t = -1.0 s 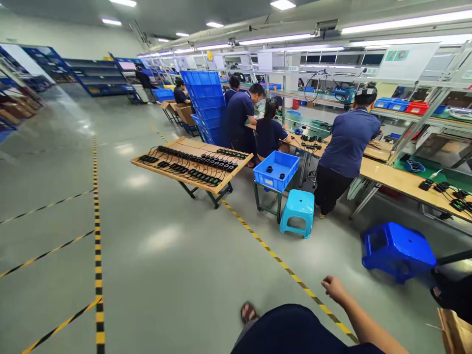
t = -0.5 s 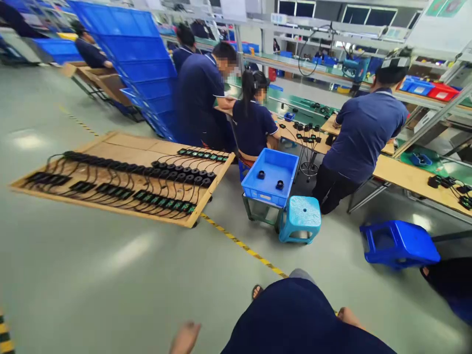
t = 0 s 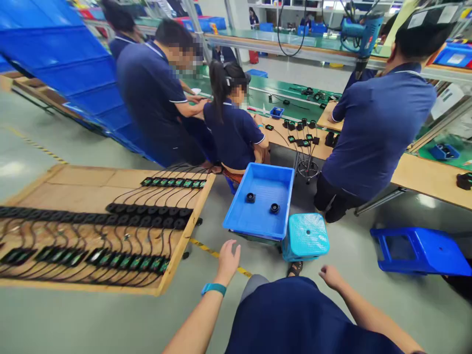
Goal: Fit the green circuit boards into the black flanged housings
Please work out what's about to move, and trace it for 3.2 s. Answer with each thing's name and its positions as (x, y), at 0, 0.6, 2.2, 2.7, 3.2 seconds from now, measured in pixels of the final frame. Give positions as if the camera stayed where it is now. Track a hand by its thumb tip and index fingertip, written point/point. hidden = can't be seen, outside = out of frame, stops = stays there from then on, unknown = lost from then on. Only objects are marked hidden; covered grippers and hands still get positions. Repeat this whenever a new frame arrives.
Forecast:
black flanged housing: (250, 198) (249, 198) (331, 147) stops
black flanged housing: (274, 208) (270, 206) (352, 198) (341, 141) (330, 152)
left hand: (238, 246)/(236, 242) (247, 204)/(249, 195) (328, 164)/(325, 156) unknown
right hand: (320, 272)/(321, 274) (266, 213)/(269, 200) (347, 198)/(350, 199) (338, 147)/(341, 146) (276, 201)/(283, 189)

